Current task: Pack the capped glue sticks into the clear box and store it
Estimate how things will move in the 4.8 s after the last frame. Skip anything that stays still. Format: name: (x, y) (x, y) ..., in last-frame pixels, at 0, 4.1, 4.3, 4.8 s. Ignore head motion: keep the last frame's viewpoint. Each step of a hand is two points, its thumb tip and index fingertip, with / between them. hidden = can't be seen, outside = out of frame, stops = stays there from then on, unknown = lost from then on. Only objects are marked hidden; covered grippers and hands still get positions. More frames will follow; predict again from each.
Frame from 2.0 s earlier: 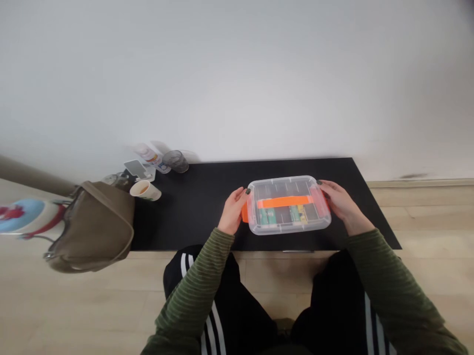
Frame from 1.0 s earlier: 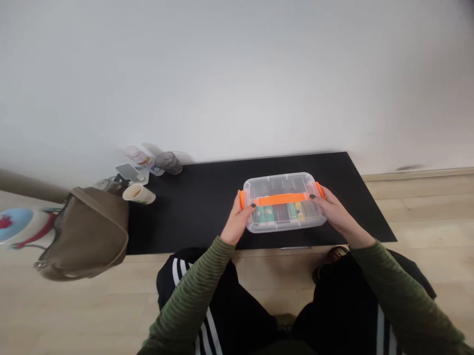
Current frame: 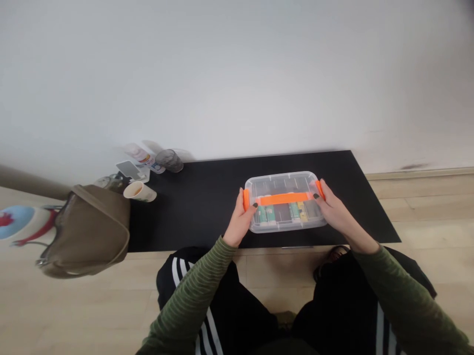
white drawer: (296, 248) (300, 268) (299, 250) (304, 274)
left hand: (256, 203)/(243, 187) (282, 275)/(288, 281) (279, 259)/(285, 255) outside
right hand: (315, 195)/(317, 179) (302, 280)/(298, 275) (300, 280)/(297, 276) outside

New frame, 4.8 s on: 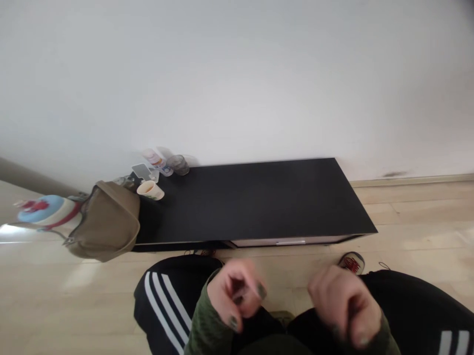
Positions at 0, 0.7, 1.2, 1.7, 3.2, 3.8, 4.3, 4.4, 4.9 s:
clear box with orange latches: hidden hidden hidden hidden (298, 229) (277, 202) (277, 203) (277, 203) (276, 198)
clear lid with orange handle: hidden hidden hidden hidden (298, 222) (277, 196) (276, 196) (278, 197) (277, 190)
white drawer: (290, 241) (290, 241) (291, 241) (294, 253) (290, 247) stops
yellow glue stick: hidden hidden hidden hidden (304, 233) (277, 207) (285, 209) (285, 209) (289, 204)
left hand: (240, 317)/(263, 285) (262, 236)/(254, 210) (267, 253)/(262, 230) (266, 259)/(265, 239) (258, 234)/(263, 235) (250, 186)/(249, 192) (247, 186)/(249, 193) (247, 186)/(250, 193) (239, 185)/(245, 193)
right hand: (346, 337)/(329, 318) (296, 238)/(288, 222) (290, 241)/(296, 244) (288, 265)/(293, 268) (329, 221)/(325, 214) (303, 196)/(297, 195) (307, 185)/(305, 179) (300, 186)/(300, 176) (307, 174)/(309, 164)

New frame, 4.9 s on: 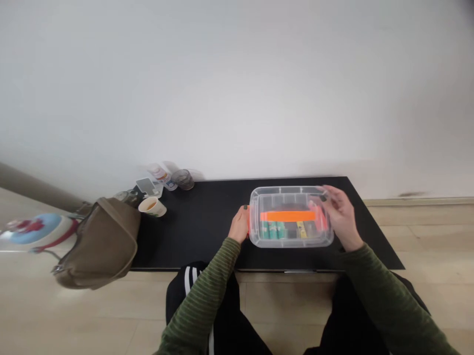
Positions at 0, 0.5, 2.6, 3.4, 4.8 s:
clear box with orange latches: (287, 224) (259, 210) (245, 208) stops
clear lid with orange handle: (290, 216) (330, 194) (325, 200) stops
green glue stick: (273, 230) (257, 215) (249, 214) (275, 238) (297, 215)
green glue stick: (281, 230) (269, 212) hidden (280, 242) (300, 209)
green glue stick: (265, 230) (243, 219) (236, 220) stops
yellow glue stick: (301, 230) (276, 211) (261, 204) stops
left hand: (247, 206)/(253, 215) (225, 203)/(227, 211) (263, 230)/(257, 231) (273, 234)/(272, 227) (283, 239)/(288, 222)
right hand: (323, 200)/(325, 188) (347, 205)/(347, 192) (251, 222)/(253, 216) (276, 238)/(274, 229) (293, 225)/(290, 217)

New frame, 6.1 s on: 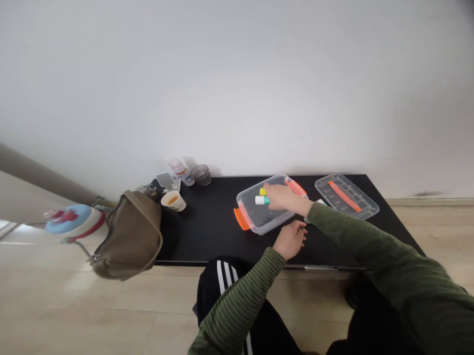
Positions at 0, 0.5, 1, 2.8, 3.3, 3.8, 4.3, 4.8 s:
green glue stick: (264, 200) (316, 243) (341, 215) (330, 211) stops
yellow glue stick: (264, 191) (310, 230) (340, 207) (332, 205) stops
white glue cap: hidden hidden (304, 232) (310, 227) (310, 227) (303, 226) (299, 225) (296, 221)
yellow glue cap: hidden (306, 228) (293, 223) (304, 222) stops
left hand: (303, 230)/(307, 229) (310, 229)/(309, 233) (298, 225)/(299, 227) (352, 289)/(351, 294) (298, 204)/(299, 234) (304, 224)/(303, 228) (297, 230)/(300, 226) (299, 225)/(299, 220)
right hand: (274, 208)/(266, 193) (316, 246)/(305, 219) (336, 220)/(335, 203) (388, 317)/(366, 317) unknown

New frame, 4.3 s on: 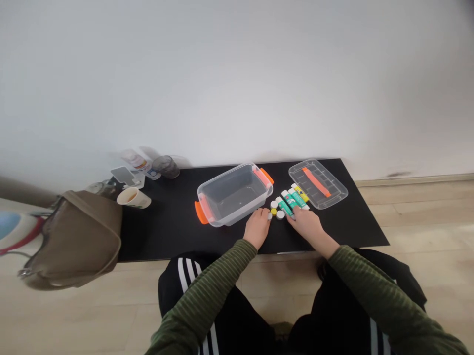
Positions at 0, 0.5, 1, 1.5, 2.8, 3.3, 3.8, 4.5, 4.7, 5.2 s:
green glue stick: (285, 207) (289, 204) (283, 218) (286, 219) (286, 228) (290, 208) (284, 211) stops
green glue stick: (291, 201) (291, 201) (291, 201) (291, 201) (291, 201) (291, 201) (291, 201) (289, 202) (290, 203) (289, 214)
white glue cap: (270, 215) (265, 212) (266, 207) (270, 210) (278, 216) (283, 200) (278, 202) stops
white glue cap: (281, 214) (281, 214) (281, 214) (281, 214) (281, 214) (281, 214) (281, 214) (278, 221) (277, 219) (271, 206)
left hand: (268, 220)/(271, 215) (267, 216)/(268, 211) (265, 207)/(267, 207) (269, 211)/(268, 208) (278, 217)/(279, 211) (280, 222)/(283, 214) (277, 225)/(280, 220) (276, 226)/(279, 220) (276, 225)/(278, 218) (267, 206)/(270, 206)
right hand: (288, 215)/(293, 215) (292, 214)/(296, 217) (291, 228)/(290, 226) (295, 227)/(293, 220) (286, 237)/(291, 239) (290, 217)/(295, 214) (287, 214)/(290, 213) (292, 209)/(294, 209) (293, 209)/(295, 206) (294, 222)/(291, 216)

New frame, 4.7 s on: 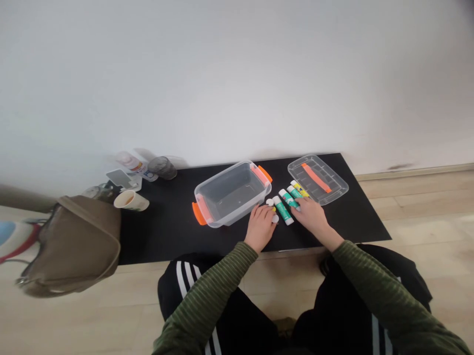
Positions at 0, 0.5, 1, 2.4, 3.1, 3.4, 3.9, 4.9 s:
green glue stick: (289, 200) (288, 212) (292, 216) (293, 211) (290, 203) stops
green glue stick: (295, 193) (295, 193) (295, 193) (295, 193) (295, 193) (296, 195) (296, 196) (291, 214)
white glue cap: (276, 218) (268, 205) (273, 207) (281, 202) (285, 196) stops
left hand: (276, 223)/(278, 216) (266, 204)/(269, 204) (268, 207)/(270, 203) (269, 209)/(270, 203) (264, 214)/(271, 203) (267, 213)/(270, 207) (272, 211)/(269, 204) (271, 210)/(271, 206)
right hand: (293, 206)/(294, 203) (293, 220)/(290, 213) (296, 222)/(293, 214) (296, 218)/(293, 213) (293, 210)/(296, 209) (302, 200)/(303, 200) (302, 202)/(304, 202) (296, 218)/(292, 212)

